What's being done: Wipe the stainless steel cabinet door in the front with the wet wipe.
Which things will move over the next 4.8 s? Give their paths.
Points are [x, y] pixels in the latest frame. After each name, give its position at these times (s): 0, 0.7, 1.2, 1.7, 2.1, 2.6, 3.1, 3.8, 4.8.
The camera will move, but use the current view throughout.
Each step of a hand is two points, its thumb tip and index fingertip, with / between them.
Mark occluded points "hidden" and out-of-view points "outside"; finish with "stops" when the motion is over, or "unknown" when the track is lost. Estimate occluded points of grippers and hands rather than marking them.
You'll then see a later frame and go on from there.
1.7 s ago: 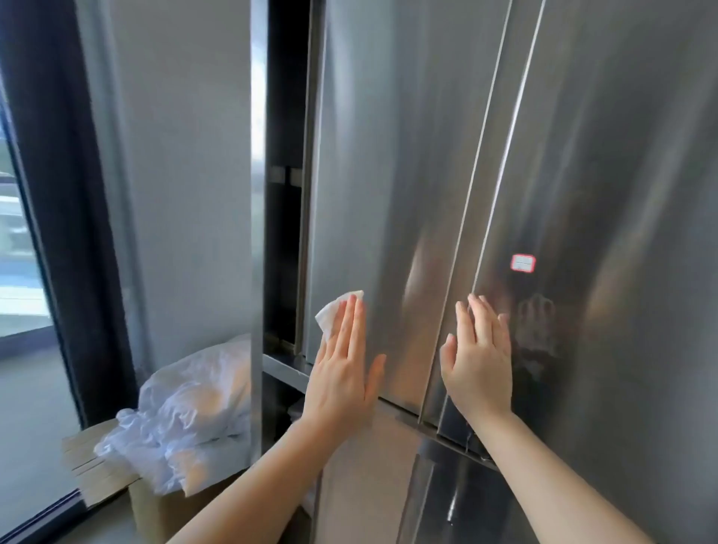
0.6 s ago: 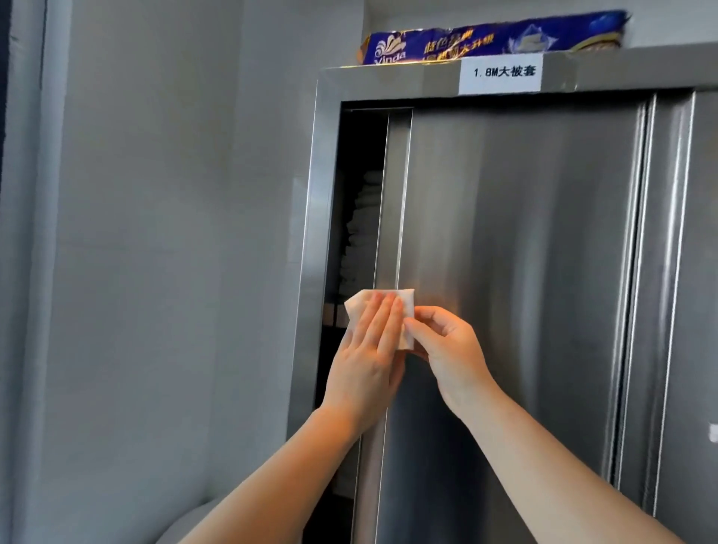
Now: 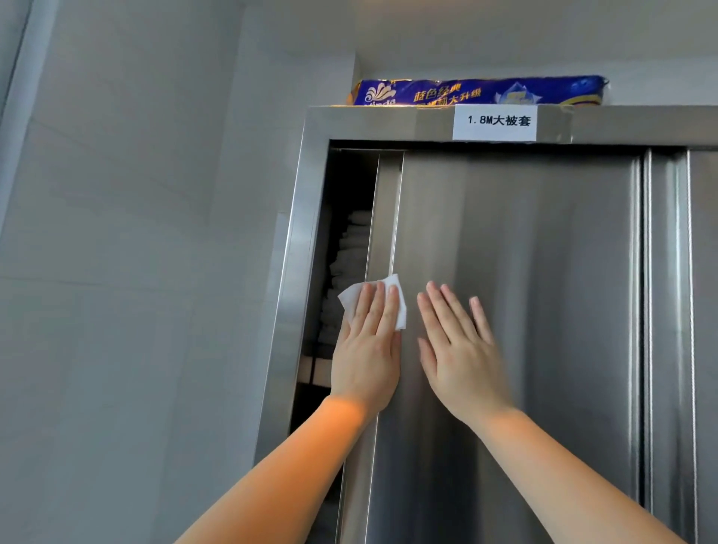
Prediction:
white wet wipe: [374, 301] [389, 222] [389, 234] [391, 216] [389, 226] [389, 210] [390, 204] [380, 307] [371, 396]
left hand: [393, 324]/[387, 285] [405, 240]/[398, 200] [403, 252]/[399, 209] [404, 232]/[398, 193] [400, 243]/[396, 203] [399, 229]/[396, 187] [400, 219]/[396, 178] [397, 328]/[390, 288] [385, 424]/[380, 380]
right hand: [426, 334]/[426, 295] [419, 334]/[428, 296] [419, 334]/[430, 295] [420, 334]/[430, 296] [421, 333]/[430, 295] [436, 269]/[452, 229] [437, 272]/[455, 231] [426, 343]/[440, 296] [415, 409]/[430, 363]

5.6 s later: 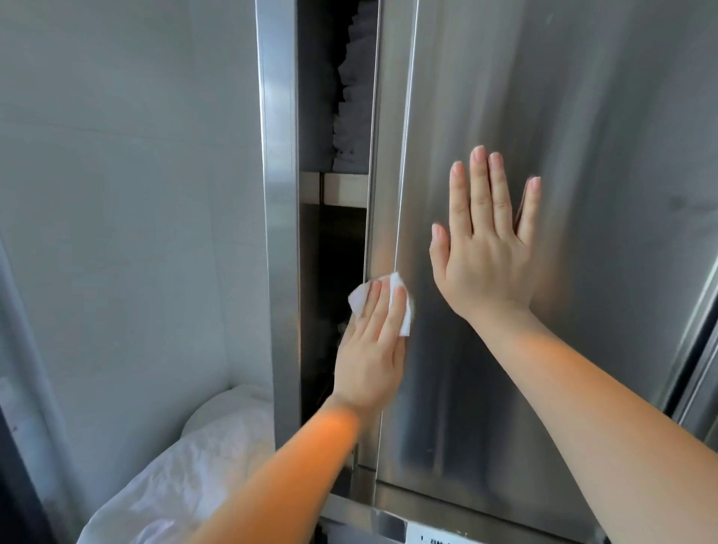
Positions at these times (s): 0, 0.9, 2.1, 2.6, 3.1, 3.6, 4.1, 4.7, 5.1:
white wet wipe: [381, 303] [374, 388] [378, 347] [369, 448] [377, 404] [380, 393] [381, 381] [372, 427] [333, 513]
left hand: [393, 326]/[394, 283] [388, 414]/[388, 365] [396, 374]/[385, 331] [380, 473]/[382, 430] [389, 430]/[384, 388] [394, 416]/[390, 374] [394, 402]/[392, 363] [383, 454]/[385, 408] outside/[351, 489]
right hand: [444, 218]/[467, 160] [443, 220]/[466, 162] [424, 372]/[433, 331] [424, 372]/[432, 329] [424, 371]/[433, 329] [423, 370]/[434, 329] [422, 373]/[433, 329] [424, 375]/[435, 327] [437, 521]/[440, 469]

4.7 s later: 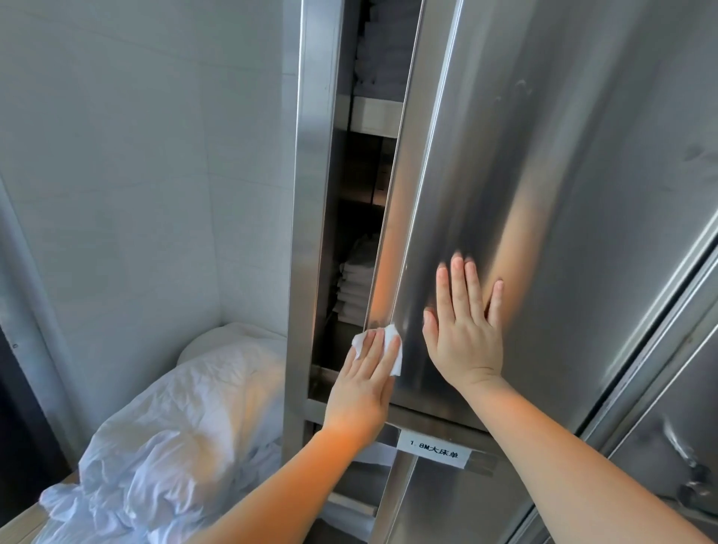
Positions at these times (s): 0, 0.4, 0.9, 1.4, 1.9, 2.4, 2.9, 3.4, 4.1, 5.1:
white wet wipe: [378, 349] [344, 415] [372, 519] [398, 536] [403, 468] [414, 447] [410, 465] [410, 465] [410, 456] [404, 480]
left hand: [388, 371]/[391, 333] [356, 439]/[359, 398] outside/[390, 505] outside/[411, 518] [411, 488]/[414, 462] [420, 462]/[422, 440] [423, 482]/[416, 455] [426, 487]/[418, 456] [429, 479]/[419, 448] [421, 503]/[410, 468]
right hand: [431, 305]/[447, 261] [432, 423]/[437, 385] outside/[451, 520] outside/[456, 534] [433, 499]/[440, 473] [431, 491]/[441, 471] [431, 495]/[440, 473] [432, 493]/[442, 473] [432, 493]/[442, 473] [423, 526]/[434, 512]

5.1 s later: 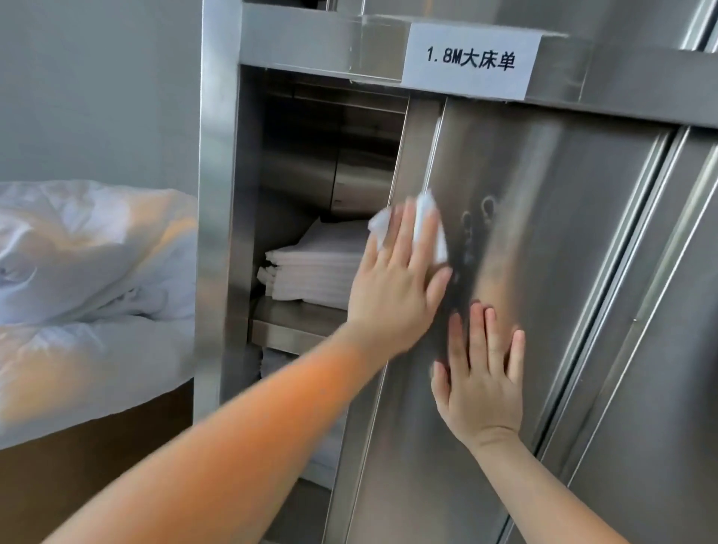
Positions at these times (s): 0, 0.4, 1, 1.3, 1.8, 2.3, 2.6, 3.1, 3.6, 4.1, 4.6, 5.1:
white wet wipe: [409, 229] [386, 330] [399, 274] [367, 424] [359, 458] [367, 427] [351, 497] [364, 439] [348, 503] outside [362, 450] [369, 418]
left hand: [441, 262]/[420, 206] [416, 369]/[401, 314] [430, 318]/[413, 260] [391, 466]/[381, 404] [379, 498]/[370, 442] [388, 461]/[374, 413] [373, 537]/[360, 478] [385, 468]/[372, 422] [376, 535]/[358, 483] outside/[349, 530] [383, 481]/[369, 436] [394, 454]/[378, 402]
right hand: [441, 353]/[459, 308] [441, 352]/[458, 306] [440, 353]/[458, 308] [441, 351]/[459, 307] [442, 351]/[460, 308] [444, 351]/[462, 308] [445, 351]/[464, 306] [420, 428]/[437, 389] [425, 425]/[444, 387] [425, 424]/[446, 388] [424, 423]/[445, 386] [419, 426]/[439, 392]

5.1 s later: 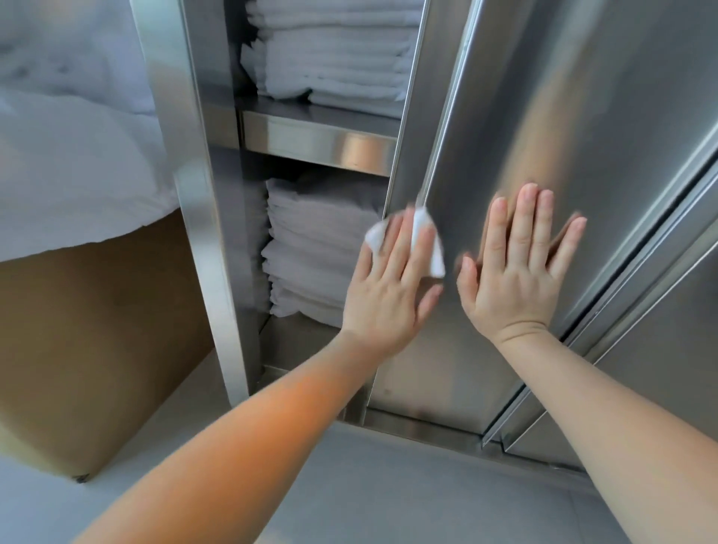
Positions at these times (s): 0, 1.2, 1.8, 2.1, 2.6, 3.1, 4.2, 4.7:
white wet wipe: [406, 241] [440, 115] outside outside outside [455, 36] outside outside
left hand: [436, 280]/[418, 221] [483, 173]/[451, 83] [510, 43]/outside outside outside [471, 110]/outside outside outside
right hand: [470, 247]/[507, 195] [486, 260]/[500, 188] outside outside outside outside outside outside

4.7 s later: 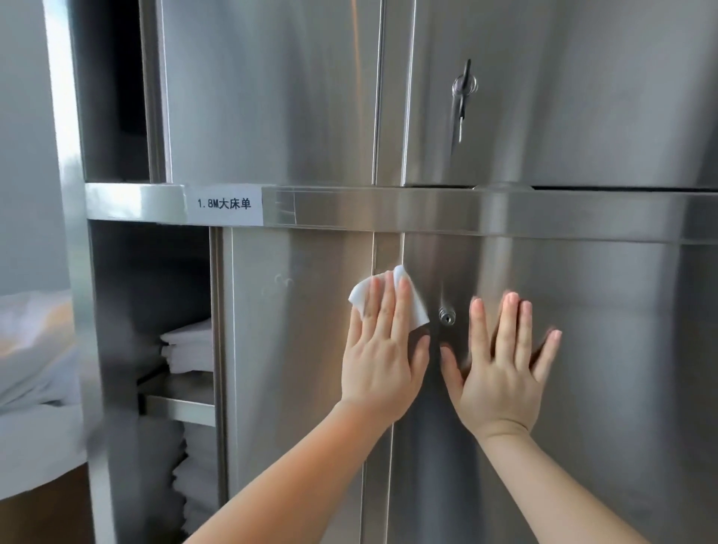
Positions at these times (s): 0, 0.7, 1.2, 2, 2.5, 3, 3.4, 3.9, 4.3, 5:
white wet wipe: [388, 298] [408, 282] [408, 265] [405, 259] [404, 258] [405, 263] [404, 263] [403, 269] [395, 428] [394, 412]
left hand: [420, 331]/[396, 279] [440, 318]/[414, 266] [442, 304]/[415, 249] [442, 291]/[416, 239] [443, 297]/[416, 242] [441, 306]/[415, 250] [442, 307]/[416, 252] [440, 309]/[414, 256] [434, 483]/[405, 417] [428, 459]/[407, 398]
right hand: [451, 342]/[484, 297] [464, 343]/[498, 299] stops

